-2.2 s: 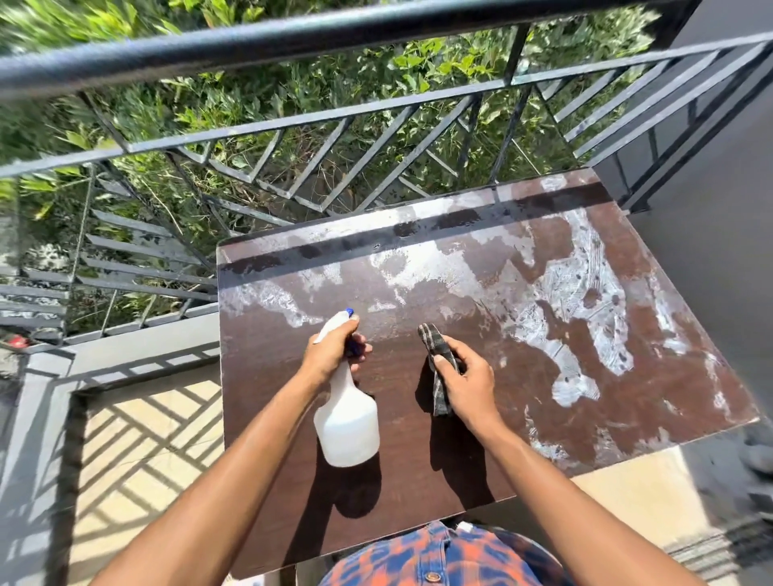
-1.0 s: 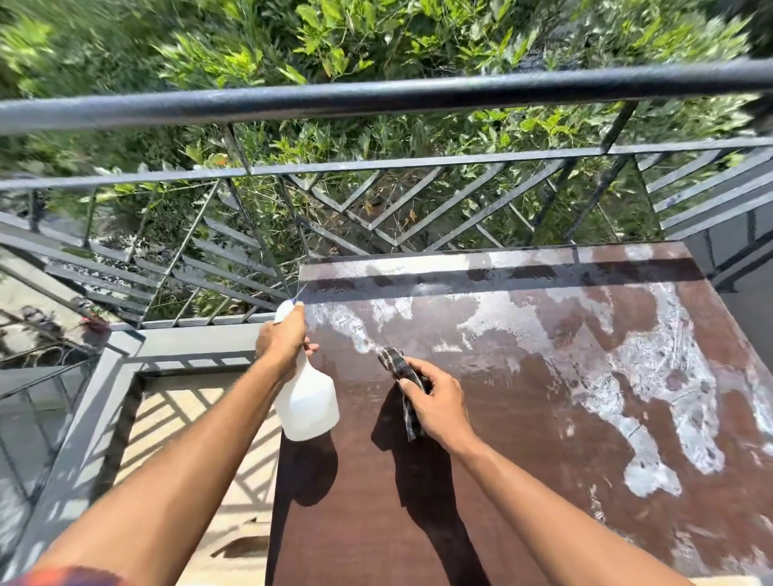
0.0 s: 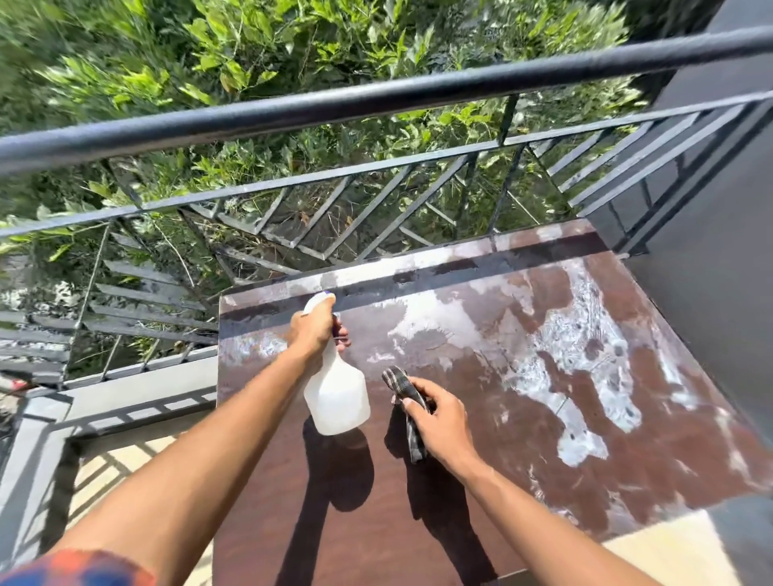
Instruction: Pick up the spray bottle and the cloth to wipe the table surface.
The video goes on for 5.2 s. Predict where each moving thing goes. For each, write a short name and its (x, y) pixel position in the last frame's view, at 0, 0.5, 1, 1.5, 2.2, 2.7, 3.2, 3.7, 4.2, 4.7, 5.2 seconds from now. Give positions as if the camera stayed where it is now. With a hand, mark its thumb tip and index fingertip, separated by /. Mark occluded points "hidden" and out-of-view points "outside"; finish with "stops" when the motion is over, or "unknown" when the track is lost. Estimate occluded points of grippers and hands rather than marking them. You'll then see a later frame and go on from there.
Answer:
white spray bottle with blue nozzle: (332, 375) (362, 382) (331, 447) (299, 453) (202, 454) (183, 460) (195, 442) (185, 425) (186, 401) (179, 380) (192, 369)
dark checked cloth: (409, 407) (440, 408) (439, 419) (411, 366) (350, 329) (220, 375) (377, 304) (259, 361) (294, 282) (262, 304) (251, 297)
left hand: (337, 297)/(343, 316) (378, 308)/(380, 323) (357, 370)/(361, 364) (318, 371)/(320, 378) (191, 377)/(201, 396) (173, 383)/(178, 389) (194, 365)/(199, 377) (182, 349)/(194, 365) (183, 326)/(189, 333) (177, 313)/(187, 326) (195, 303)/(200, 309)
right hand: (407, 402)/(403, 381) (437, 404)/(433, 383) (439, 416)/(436, 394) (412, 360)/(412, 344) (339, 346)/(350, 323) (245, 403)/(220, 373) (374, 329)/(381, 301) (279, 381)/(262, 359) (305, 308)/(303, 290) (283, 325)/(265, 302) (271, 314)/(253, 288)

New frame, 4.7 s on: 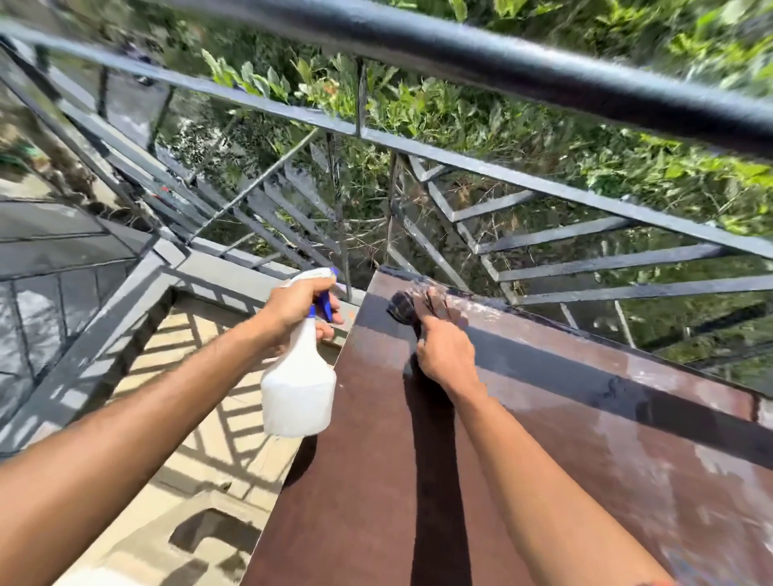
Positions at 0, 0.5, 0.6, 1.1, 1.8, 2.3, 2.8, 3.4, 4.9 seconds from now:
white spray bottle with blue nozzle: (301, 365) (319, 360) (332, 363) (357, 373) (321, 413) (314, 439) (302, 458) (266, 518) outside
dark checked cloth: (414, 307) (407, 291) (464, 299) (523, 305) (473, 320) (463, 346) (532, 410) (356, 415) outside
left hand: (334, 281)/(339, 306) (358, 281)/(361, 293) (373, 284)/(375, 294) (401, 296)/(403, 308) (362, 329)/(362, 352) (363, 354)/(361, 378) (357, 369)/(354, 396) (332, 419)/(332, 431) outside
right hand: (426, 346)/(419, 305) (419, 325)/(414, 281) (474, 335)/(477, 291) (506, 333)/(528, 302) (482, 350)/(485, 347) (438, 382)/(461, 351) (527, 451)/(535, 415) (329, 485)/(330, 431) outside

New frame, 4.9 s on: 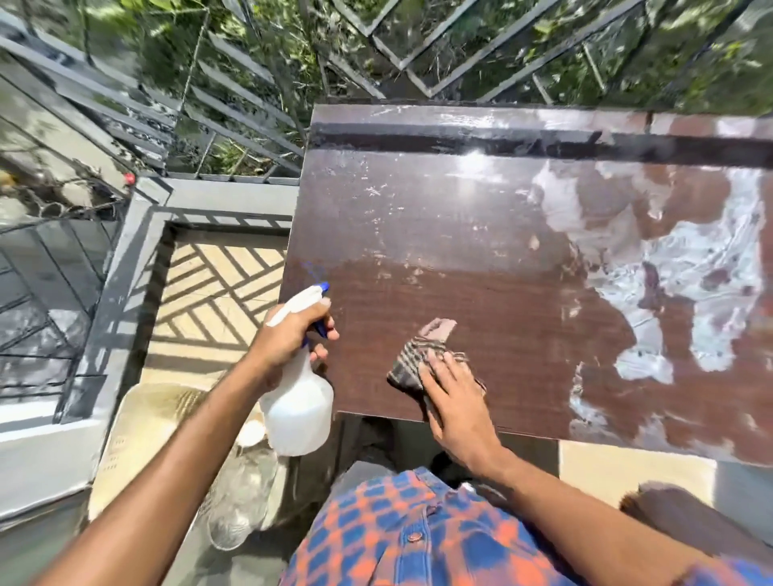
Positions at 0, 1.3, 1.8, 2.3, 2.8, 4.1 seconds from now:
white spray bottle with blue nozzle: (298, 382) (469, 479) (548, 528) (647, 572) (718, 565) outside
dark checked cloth: (424, 359) (681, 462) (768, 453) outside outside outside
left hand: (331, 300)/(330, 323) (541, 419)/(551, 417) (603, 452)/(589, 463) (703, 483)/(673, 512) outside/(746, 510) outside
right hand: (429, 405)/(422, 372) (682, 470)/(704, 446) (772, 458)/outside outside outside outside

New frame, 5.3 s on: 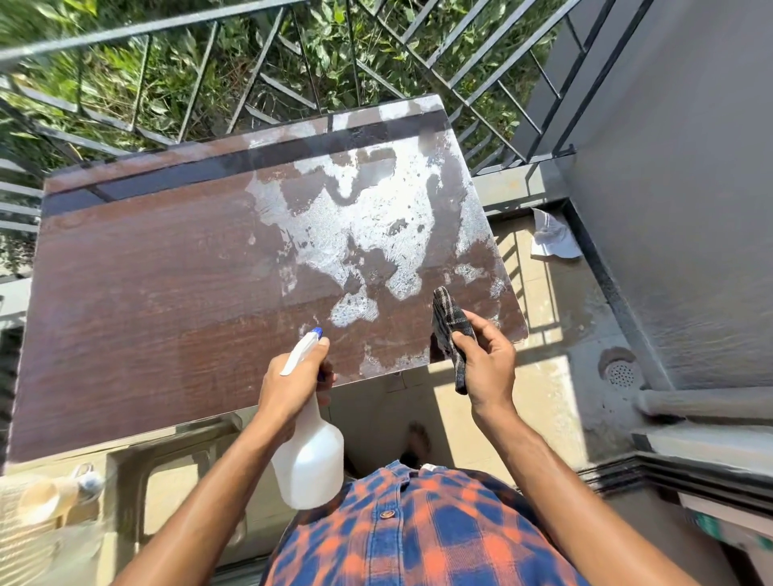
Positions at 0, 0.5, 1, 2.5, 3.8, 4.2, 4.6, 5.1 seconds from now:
white spray bottle with blue nozzle: (308, 429) (341, 415) (346, 406) (278, 434) (342, 421) (377, 407) (392, 411) (257, 436)
dark checked cloth: (452, 333) (462, 331) (467, 329) (421, 331) (465, 326) (504, 327) (530, 335) (348, 314)
left hand: (327, 339)/(332, 370) (372, 325)/(371, 361) (375, 318)/(372, 349) (301, 341)/(306, 371) (382, 332)/(378, 368) (428, 324)/(415, 361) (446, 338)/(429, 373) (262, 357)/(269, 371)
right hand: (455, 336)/(459, 310) (465, 334)/(472, 310) (471, 331)/(479, 306) (427, 334)/(428, 310) (469, 328)/(476, 304) (507, 330)/(517, 308) (533, 337)/(549, 317) (364, 340)/(356, 309)

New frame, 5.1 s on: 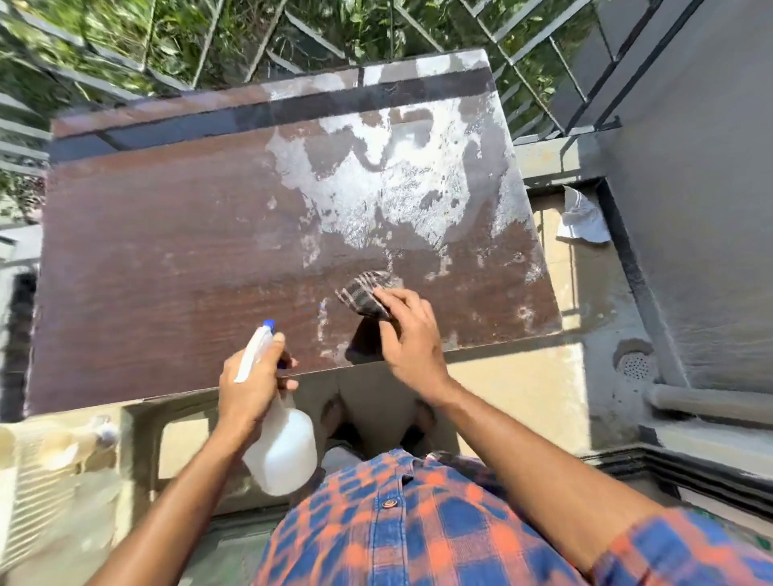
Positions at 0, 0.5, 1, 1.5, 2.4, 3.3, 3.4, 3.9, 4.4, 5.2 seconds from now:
white spray bottle with blue nozzle: (274, 418) (244, 434) (240, 412) (256, 397) (317, 378) (363, 359) (366, 355) (373, 354) (360, 351) (280, 343)
dark checked cloth: (371, 295) (307, 297) (337, 340) (319, 286) (390, 306) (516, 305) (479, 304) (520, 278) (473, 301) (404, 291)
left hand: (280, 337)/(287, 352) (230, 354)/(241, 374) (231, 333)/(241, 352) (258, 316)/(266, 337) (334, 300)/(335, 323) (378, 281)/(380, 299) (381, 277)/(383, 295) (390, 274)/(392, 294) (376, 271)/(379, 292) (282, 266)/(285, 282)
right hand: (387, 324)/(379, 290) (330, 323)/(317, 300) (375, 381)/(345, 344) (342, 319)/(316, 282) (416, 344)/(393, 301) (514, 345)/(518, 303) (478, 346)/(478, 303) (532, 309)/(526, 269) (493, 331)/(480, 301) (423, 321)/(411, 295)

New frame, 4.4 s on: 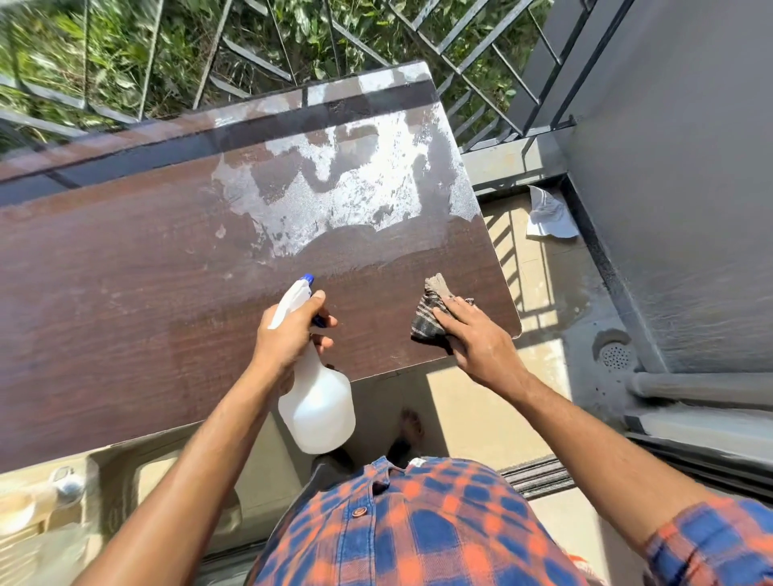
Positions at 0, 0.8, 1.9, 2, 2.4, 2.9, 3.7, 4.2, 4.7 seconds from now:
white spray bottle with blue nozzle: (312, 377) (227, 376) (151, 352) (148, 354) (157, 354) (268, 312) (414, 283) (417, 266) (400, 212)
dark checked cloth: (435, 313) (363, 308) (232, 281) (226, 282) (245, 276) (446, 231) (528, 219) (519, 209) (507, 175)
left hand: (323, 293)/(328, 314) (225, 296)/(229, 312) (147, 272)/(150, 291) (141, 274)/(147, 293) (150, 271)/(160, 292) (279, 233)/(284, 253) (447, 211)/(450, 207) (448, 192)/(449, 200) (417, 122)/(419, 152)
right hand: (457, 342)/(441, 312) (385, 337)/(371, 311) (238, 314)/(221, 281) (225, 312)/(213, 281) (273, 304)/(249, 275) (472, 262)/(453, 227) (532, 222)/(524, 200) (524, 212)/(514, 191) (511, 181)/(502, 152)

